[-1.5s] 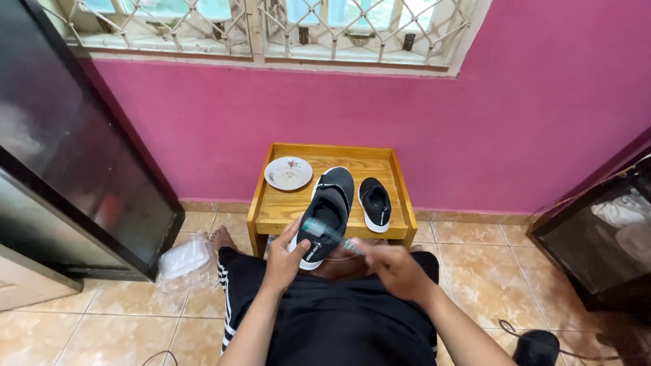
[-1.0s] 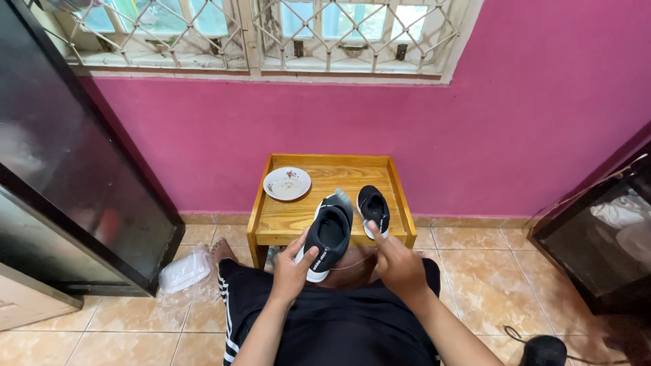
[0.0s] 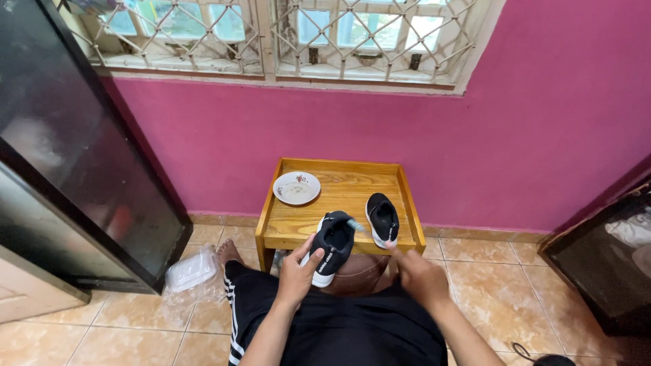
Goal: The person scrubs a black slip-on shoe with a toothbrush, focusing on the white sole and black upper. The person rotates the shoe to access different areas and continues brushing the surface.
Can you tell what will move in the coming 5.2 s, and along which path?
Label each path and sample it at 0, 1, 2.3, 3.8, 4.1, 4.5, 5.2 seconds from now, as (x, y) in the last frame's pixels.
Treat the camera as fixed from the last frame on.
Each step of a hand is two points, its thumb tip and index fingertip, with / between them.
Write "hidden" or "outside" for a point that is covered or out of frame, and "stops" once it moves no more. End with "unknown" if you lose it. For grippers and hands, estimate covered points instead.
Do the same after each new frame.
black slip-on shoe with white sole: (332, 247) (334, 251) (335, 243) (341, 245) (340, 246) (337, 247) (346, 248)
teal toothbrush: (374, 237) (352, 251) (359, 240) (361, 254) stops
left hand: (323, 249)/(314, 234) (327, 253)/(319, 237) (329, 255)/(319, 235) (333, 260)/(325, 239) (330, 259)/(322, 239) (328, 259)/(319, 239) (341, 271)/(334, 246)
right hand: (405, 266)/(388, 243) (386, 275)/(364, 259) (379, 269)/(369, 248) (382, 278)/(370, 261) (383, 282)/(372, 265) (378, 284)/(368, 263) (379, 282)/(368, 259)

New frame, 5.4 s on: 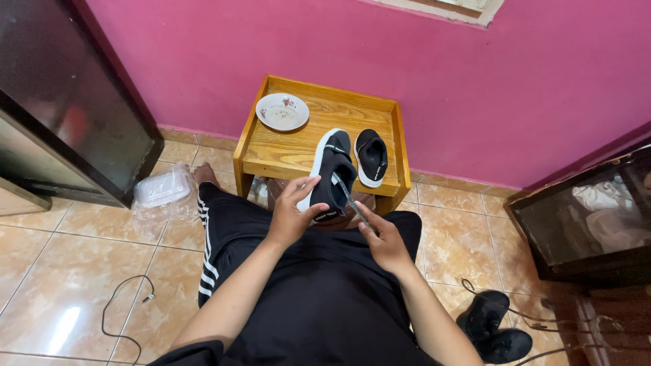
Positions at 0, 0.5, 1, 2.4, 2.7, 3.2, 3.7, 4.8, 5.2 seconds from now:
black slip-on shoe with white sole: (333, 176) (335, 166) (336, 175) (259, 158) (268, 160) (297, 162) (283, 156) (294, 145) (309, 147)
teal toothbrush: (349, 197) (354, 197) (354, 201) (338, 203) (341, 201) (354, 189) (336, 188) (404, 180) (417, 186)
left hand: (329, 206)/(319, 176) (334, 216)/(327, 180) (297, 181)/(318, 179) (265, 166)/(219, 161) (262, 171)/(245, 162) (291, 181)/(283, 165) (280, 174)/(261, 164) (251, 166)/(272, 160) (246, 168)/(281, 162)
right hand: (360, 222)/(354, 200) (368, 223)/(364, 203) (368, 227)/(366, 206) (349, 241)/(347, 216) (350, 238)/(349, 210) (349, 234)/(361, 203) (343, 222)/(341, 193) (399, 216)/(406, 192) (413, 217)/(422, 197)

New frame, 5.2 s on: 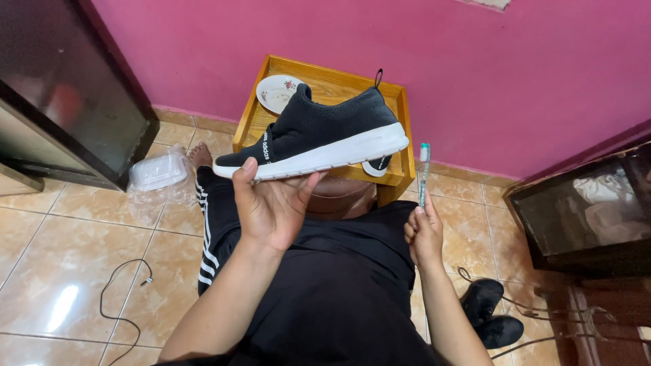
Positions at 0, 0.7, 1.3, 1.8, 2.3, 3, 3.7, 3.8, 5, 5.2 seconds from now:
black slip-on shoe with white sole: (315, 135) (155, 89) (165, 118) (186, 125) (184, 124) (187, 123) (190, 122) (185, 122) (255, 120) (251, 120)
teal toothbrush: (423, 177) (341, 163) (309, 96) (297, 102) (300, 103) (316, 93) (302, 116) (308, 112) (316, 136) (313, 134)
left hand: (248, 157)/(285, 150) (97, 129)/(124, 113) (108, 141)/(150, 147) (137, 141)/(164, 154) (127, 143)/(163, 154) (134, 143)/(165, 150) (139, 136)/(164, 149) (136, 135)/(161, 150) (242, 143)/(226, 144) (251, 149)/(226, 139)
right hand: (418, 209)/(428, 188) (363, 176)/(353, 173) (324, 97)/(316, 98) (311, 108)/(303, 105) (315, 113)/(308, 107) (332, 108)/(327, 109) (317, 129)/(308, 137) (323, 126)/(313, 133) (331, 180)/(326, 158) (326, 181)/(321, 158)

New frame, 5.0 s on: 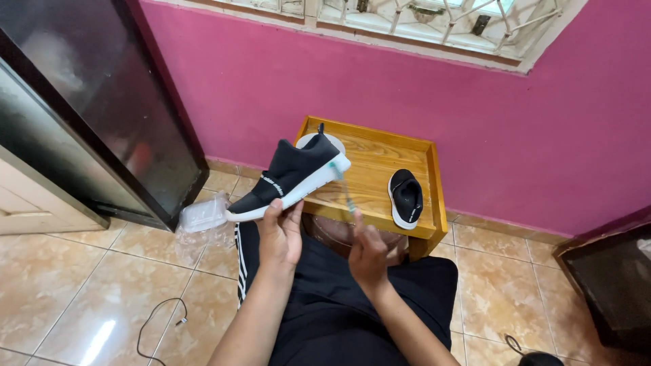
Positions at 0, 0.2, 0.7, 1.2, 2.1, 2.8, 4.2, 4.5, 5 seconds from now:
black slip-on shoe with white sole: (292, 176) (289, 176) (293, 176) (286, 178) (276, 182) (283, 181) (285, 175) stops
teal toothbrush: (345, 190) (343, 188) (370, 183) (356, 192) (348, 208) (341, 226) (335, 198) (327, 205) (306, 230)
left hand: (279, 196)/(266, 196) (287, 201)/(266, 192) (281, 200)/(269, 189) (265, 203)/(263, 197) (224, 203)/(253, 178) (229, 201)/(254, 177) (264, 210)/(263, 193) (238, 211)/(266, 179) (260, 209)/(260, 185)
right hand: (359, 231)/(354, 210) (353, 232)/(349, 210) (376, 219)/(380, 195) (368, 231)/(366, 213) (369, 243)/(368, 222) (363, 256)/(355, 243) (354, 244)/(348, 221) (345, 251)/(344, 230) (331, 270)/(328, 249)

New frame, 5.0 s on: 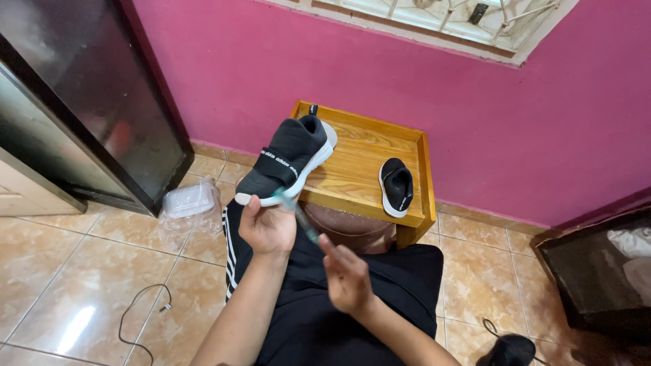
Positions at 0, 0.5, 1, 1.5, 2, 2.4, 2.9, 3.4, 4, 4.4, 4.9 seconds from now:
black slip-on shoe with white sole: (287, 160) (286, 161) (282, 162) (287, 158) (298, 160) (297, 165) (296, 166) (289, 164) (290, 167) (290, 171) (303, 177)
teal toothbrush: (302, 219) (297, 220) (302, 214) (331, 190) (315, 219) (322, 207) (325, 207) (331, 208) (313, 226) (351, 198) (307, 203)
left hand: (256, 197)/(256, 171) (253, 197)/(248, 183) (246, 197)/(249, 174) (229, 199)/(252, 175) (227, 200)/(252, 173) (254, 204)/(247, 174) (267, 210)/(251, 172) (258, 212)/(244, 175) (267, 205)/(250, 180) (274, 209)/(255, 186) (291, 217)/(265, 198)
right hand: (327, 259)/(325, 238) (325, 256)/(322, 236) (326, 251)/(323, 233) (346, 233)/(340, 209) (336, 252)/(331, 232) (344, 247)/(339, 226) (343, 247)/(339, 227) (350, 249)/(351, 231) (340, 256)/(336, 241) (352, 238)/(361, 213) (306, 240)/(314, 227)

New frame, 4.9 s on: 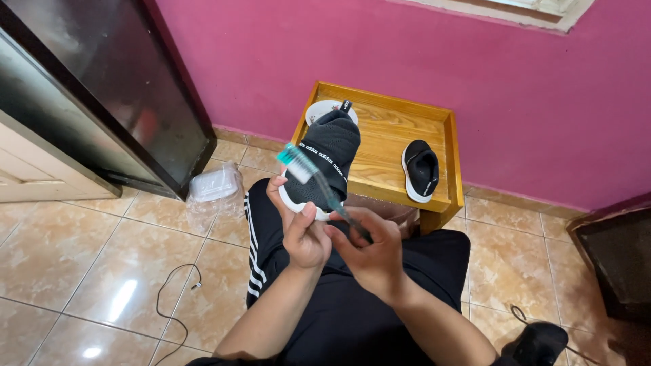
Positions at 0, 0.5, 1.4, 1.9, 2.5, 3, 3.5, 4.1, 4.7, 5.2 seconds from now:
black slip-on shoe with white sole: (321, 163) (318, 160) (321, 160) (303, 155) (300, 155) (305, 157) (307, 157) (309, 157) (311, 158) (315, 159)
teal toothbrush: (325, 190) (314, 198) (363, 198) (353, 234) (353, 230) (358, 234) (350, 237) (356, 228) stops
left hand: (309, 205)/(283, 185) (322, 214)/(286, 188) (288, 200)/(273, 177) (281, 209)/(258, 179) (289, 216)/(258, 184) (292, 219)/(263, 185) (291, 218)/(263, 183) (289, 217)/(263, 183) (289, 213)/(266, 181) (292, 213)/(270, 182)
right hand: (326, 229)/(333, 215) (328, 228)/(335, 215) (388, 238)/(379, 225) (389, 265)/(383, 244) (388, 261)/(385, 240) (390, 261)/(391, 242) (386, 261)/(384, 242) (386, 257)/(382, 237) stops

